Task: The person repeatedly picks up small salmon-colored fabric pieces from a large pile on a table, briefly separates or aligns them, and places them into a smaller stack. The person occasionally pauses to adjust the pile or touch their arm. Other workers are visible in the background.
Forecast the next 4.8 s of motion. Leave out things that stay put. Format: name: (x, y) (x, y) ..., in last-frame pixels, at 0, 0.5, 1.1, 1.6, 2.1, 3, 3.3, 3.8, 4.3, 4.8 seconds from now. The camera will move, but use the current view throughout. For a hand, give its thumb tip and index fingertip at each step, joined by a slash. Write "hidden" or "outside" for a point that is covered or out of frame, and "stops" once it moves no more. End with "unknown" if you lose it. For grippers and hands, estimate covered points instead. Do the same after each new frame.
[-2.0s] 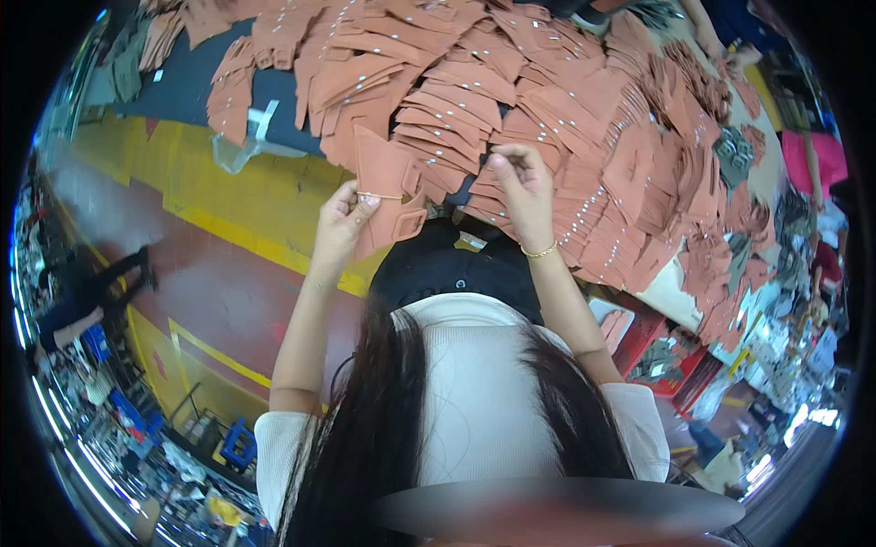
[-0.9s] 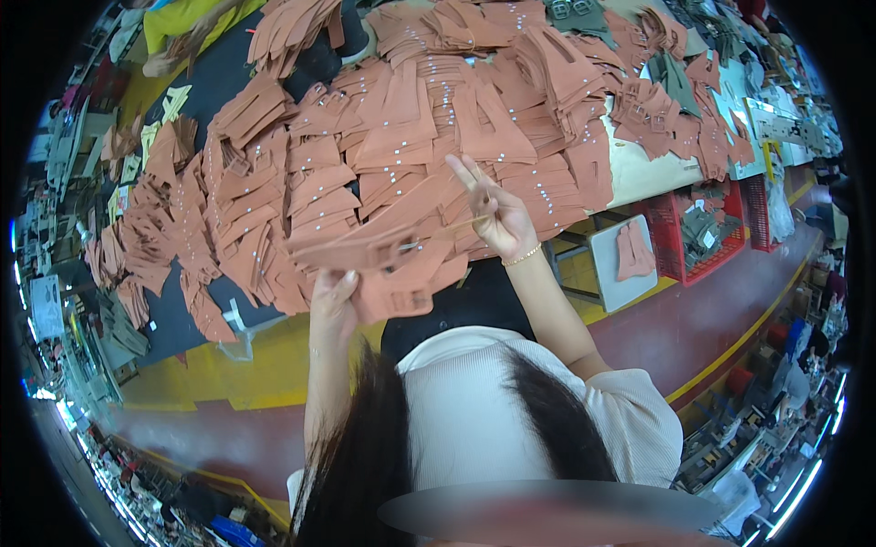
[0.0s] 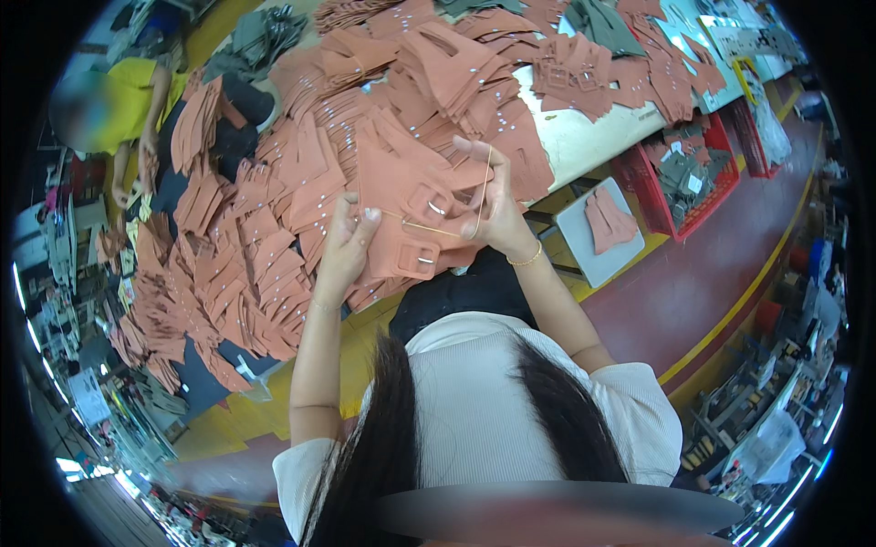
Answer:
banded bundle of salmon buckle pieces: (408, 212) (459, 203) (548, 148) (555, 141) stops
small stack of salmon fabric pieces: hidden hidden hidden (316, 196) (316, 196) (316, 179) (315, 241) (298, 316) (332, 362) (297, 335)
slotted salmon fabric piece: hidden hidden hidden (393, 151) (396, 150) (391, 148) (342, 168) hidden hidden hidden
left hand: (376, 209)/(376, 201) (449, 211)/(450, 191) (425, 224)/(419, 204) (399, 283)/(391, 269) (373, 269)/(378, 260) (323, 183)/(326, 183) (330, 245)/(328, 237) (307, 317)/(304, 301) (328, 366)/(337, 360) (289, 335)/(308, 327)
right hand: (444, 238)/(470, 138) (473, 217)/(466, 183) (579, 130)/(583, 120) (426, 166)/(428, 137) (427, 159)/(430, 141) (417, 142)/(421, 134) (363, 158)/(360, 147) (331, 263)/(331, 249) (281, 252)/(281, 248) (255, 241)/(255, 234)

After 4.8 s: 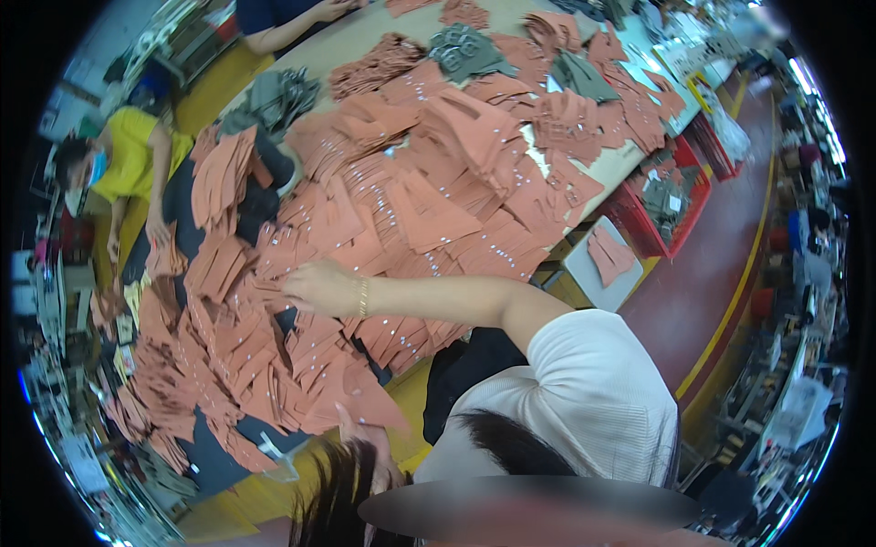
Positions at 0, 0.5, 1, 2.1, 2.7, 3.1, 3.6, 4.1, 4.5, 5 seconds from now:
banded bundle of salmon buckle pieces: (564, 189) (564, 189) (554, 196) (603, 262) (601, 248) (601, 248) (601, 248) hidden hidden hidden
small stack of salmon fabric pieces: (349, 399) (510, 205) (550, 139) (568, 137) stops
bundle of salmon buckle pieces: hidden hidden hidden hidden (352, 260) (352, 260) (352, 260) (352, 260) (349, 240) (372, 320)
left hand: (336, 401)/(356, 392) (489, 218)/(502, 226) (532, 144)/(528, 137) (563, 165)/(568, 192) (466, 303)/(472, 321) (415, 333)/(431, 340) (367, 305)/(378, 300) (355, 268)/(362, 263) (343, 248)/(347, 245) (370, 319)/(364, 310)
right hand: (297, 302)/(297, 294) (512, 247)/(512, 240) (570, 184)/(575, 178) (615, 282)/(619, 281) (507, 199)/(504, 191) (451, 228)/(452, 199) (452, 228)/(457, 213) (452, 225)/(457, 209) (446, 201)/(445, 195) (396, 304)/(394, 308)

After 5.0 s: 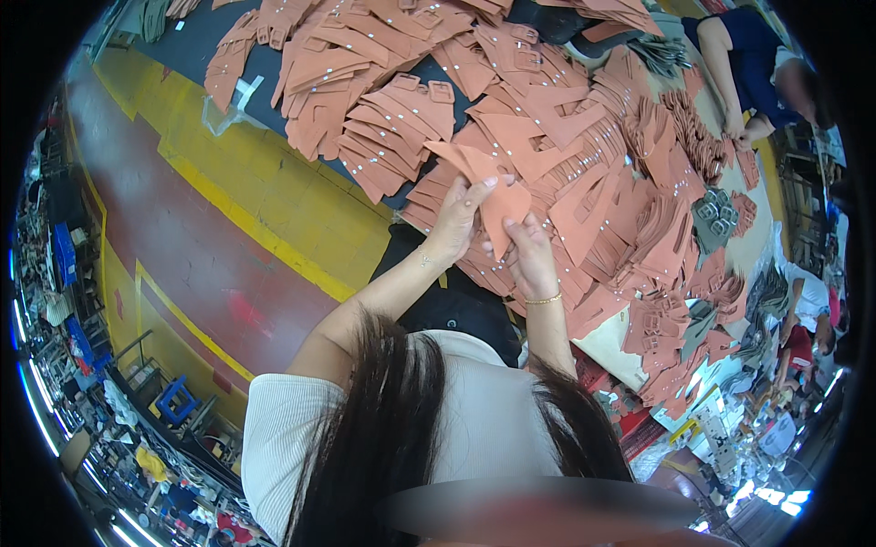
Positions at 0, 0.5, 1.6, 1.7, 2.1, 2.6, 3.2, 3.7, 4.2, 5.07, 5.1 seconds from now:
bundle of salmon buckle pieces: (490, 189) (385, 228) (345, 246) (345, 246) (355, 244) (356, 245) (354, 242) (353, 240) (353, 234) (331, 242) (330, 243)
left hand: (493, 187)/(492, 172) (394, 248)/(393, 213) (349, 265)/(353, 236) (348, 262)/(354, 238) (350, 252)/(365, 251) (346, 246)/(364, 260) (348, 246)/(359, 265) (349, 244)/(362, 258) (352, 242)/(360, 243) (332, 246)/(340, 240) (331, 246)/(340, 240)
right hand: (512, 211)/(503, 207) (482, 189)/(493, 191) (414, 190)/(412, 164) (415, 195)/(415, 164) (415, 202)/(420, 164) (413, 188)/(418, 166) (423, 140)/(432, 125) (422, 132)/(428, 133) (406, 122)/(416, 123) (351, 93)/(343, 78) (350, 90)/(340, 76)

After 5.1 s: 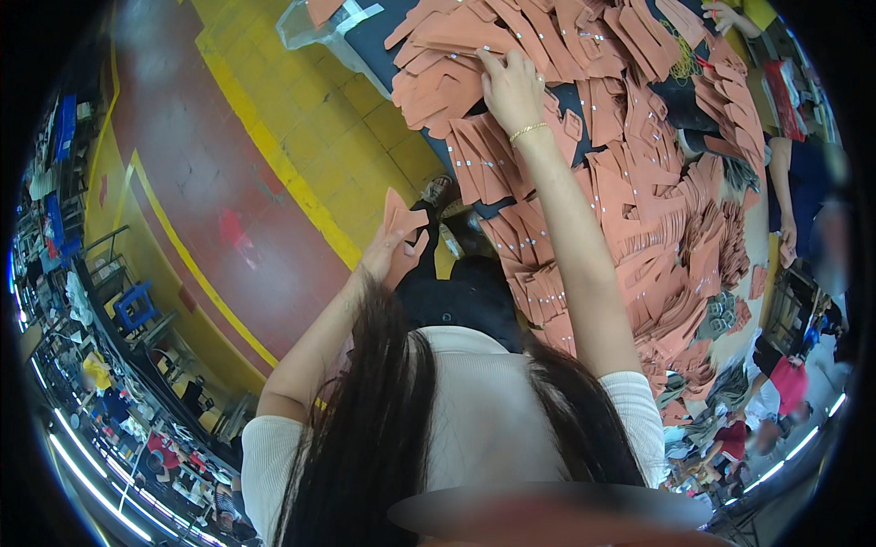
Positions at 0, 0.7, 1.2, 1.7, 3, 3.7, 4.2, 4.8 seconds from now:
bundle of salmon buckle pieces: (402, 226) (393, 223) (387, 227) (371, 151) (580, 270) (608, 346) (601, 345) (574, 359)
yellow rubber band: hidden hidden hidden hidden hidden (591, 360) (602, 386) hidden
left hand: (404, 230)/(410, 224) (395, 229)/(402, 223) (386, 226)/(393, 220) (352, 143)/(386, 144) (569, 288)/(576, 281) (596, 360)/(613, 341) (594, 344)/(604, 336) (560, 345)/(581, 353)
right hand: (488, 75)/(484, 55) (476, 65)/(464, 49) (483, 56)/(482, 46) (388, 170)/(395, 165) (608, 355)/(607, 358) (601, 361)/(592, 356) (604, 385)/(617, 376) (557, 377)/(585, 357)

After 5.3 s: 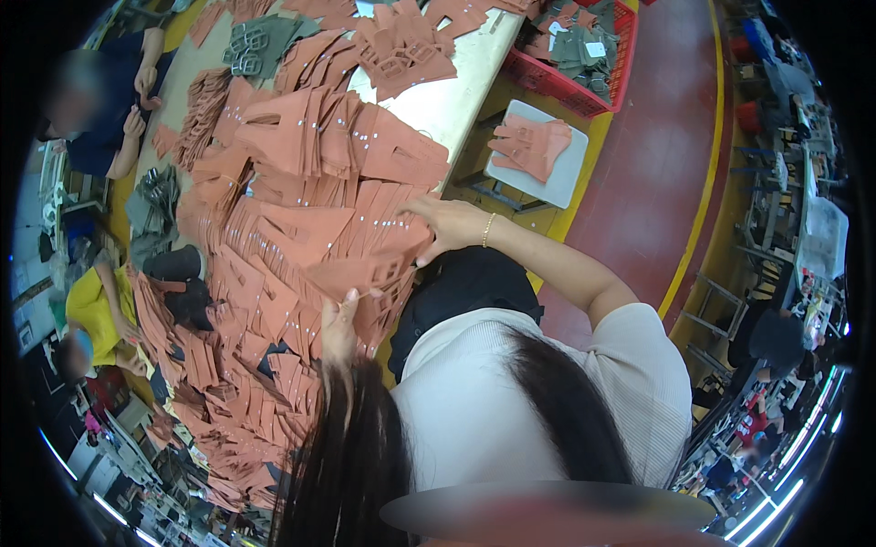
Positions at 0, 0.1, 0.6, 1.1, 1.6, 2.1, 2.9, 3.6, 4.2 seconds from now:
bundle of salmon buckle pieces: (376, 267) (377, 270) (380, 261) (366, 256) (366, 253) (347, 253) (380, 248) (364, 236) (378, 240)
yellow rubber band: hidden hidden (379, 266) (366, 252) (362, 252) (352, 244) (383, 244) (397, 210) (401, 217)
left hand: (358, 294)/(359, 279) (358, 290)/(355, 267) (352, 260)/(371, 249) (345, 243)/(356, 232) (345, 242)/(364, 236) (314, 255)/(338, 237) (357, 233)/(379, 229) (316, 247)/(347, 222) (382, 251)/(367, 231)
right hand: (429, 259)/(408, 214) (426, 253)/(411, 217) (406, 213)/(403, 191) (387, 253)/(386, 246) (386, 249)/(379, 244) (379, 227)/(376, 218) (388, 214)/(386, 195) (436, 156)/(418, 140) (391, 252)/(362, 175)

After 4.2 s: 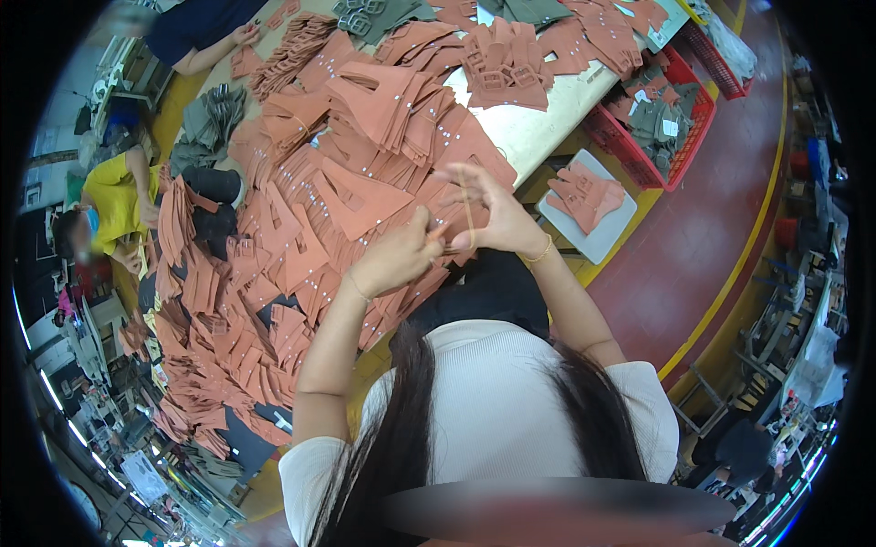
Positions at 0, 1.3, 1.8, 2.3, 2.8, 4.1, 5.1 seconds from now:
bundle of salmon buckle pieces: (441, 232) (587, 198) (575, 194) (575, 194) (575, 194) hidden hidden
small stack of slotted salmon pieces: hidden hidden (302, 255) (302, 255) (302, 255) (352, 375) (366, 389)
left hand: (436, 244)/(426, 220) (426, 254)/(433, 255) (407, 281)/(416, 279) (304, 286)/(311, 273) (304, 285)/(315, 272) (347, 376)/(342, 363) (365, 395)/(370, 380)
right hand: (453, 247)/(449, 167) (586, 226)/(594, 223) (409, 202)/(407, 194) (391, 208)/(388, 177) (393, 196)/(398, 170) (344, 322)/(350, 305) (346, 356)/(337, 347)

